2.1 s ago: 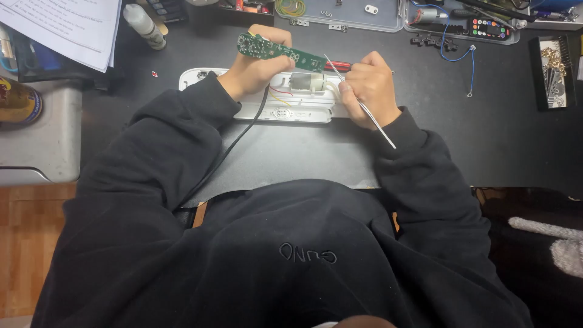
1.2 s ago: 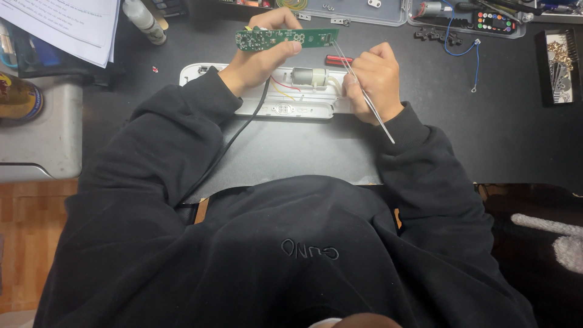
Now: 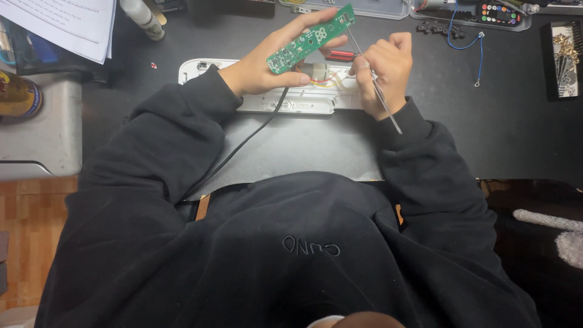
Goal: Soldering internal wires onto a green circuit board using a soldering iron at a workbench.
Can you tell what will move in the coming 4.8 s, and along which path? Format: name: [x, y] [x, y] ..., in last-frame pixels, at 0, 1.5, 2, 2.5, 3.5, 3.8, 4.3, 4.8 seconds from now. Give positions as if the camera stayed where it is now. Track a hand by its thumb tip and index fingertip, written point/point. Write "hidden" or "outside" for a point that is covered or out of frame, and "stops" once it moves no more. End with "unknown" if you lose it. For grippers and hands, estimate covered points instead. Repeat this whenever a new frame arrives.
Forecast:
green circuit board: [311, 40] [314, 47] [319, 61] [304, 76] [290, 68] stops
long metal tweezers: [374, 80] [376, 80] [375, 81] [366, 92] [355, 83] [355, 82] [350, 78] [347, 78]
left hand: [316, 80]/[335, 14] [309, 101]/[333, 12] [313, 54]/[352, 33] [329, 47]/[313, 62] [315, 39]/[291, 48] [314, 38]/[291, 49] [310, 28]/[293, 46] [304, 26]/[298, 45]
right hand: [363, 57]/[355, 77] [365, 55]/[359, 87] [364, 57]/[358, 86] [351, 69]/[356, 92] [343, 74]/[346, 76] [345, 70]/[349, 86] [341, 70]/[346, 85] [336, 71]/[342, 84]

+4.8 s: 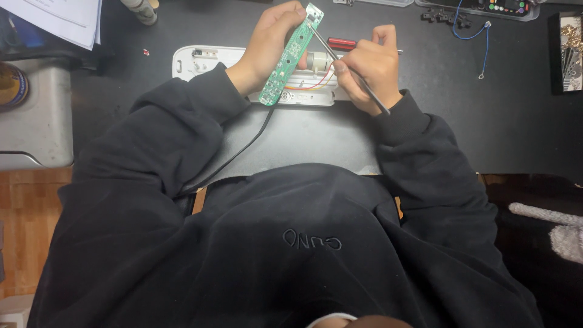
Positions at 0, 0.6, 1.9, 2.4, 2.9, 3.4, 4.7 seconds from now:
long metal tweezers: [349, 69] [343, 70] [355, 67] [352, 67] [353, 67] [356, 52] [355, 54]
right hand: [338, 61]/[344, 75] [332, 58]/[339, 70] [337, 57]/[344, 61] [333, 59]/[341, 61] [334, 58]/[343, 64] [443, 157]/[442, 102] outside

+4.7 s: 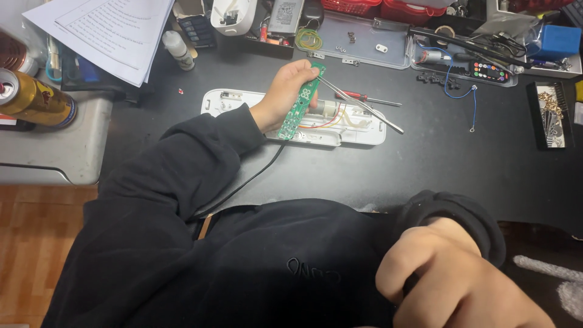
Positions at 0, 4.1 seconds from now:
right hand: outside [447, 311]/outside

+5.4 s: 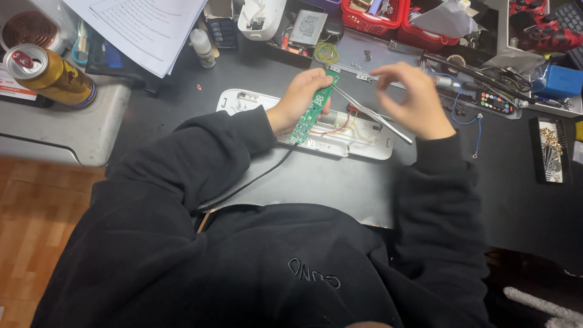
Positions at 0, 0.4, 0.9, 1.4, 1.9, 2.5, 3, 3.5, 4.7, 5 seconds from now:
right hand: [381, 93]/[373, 75] [338, 118]/[349, 96] [342, 97]/[347, 115] [344, 98]/[354, 115] [345, 100]/[353, 116] [345, 101]/[353, 117] [347, 101]/[350, 119] stops

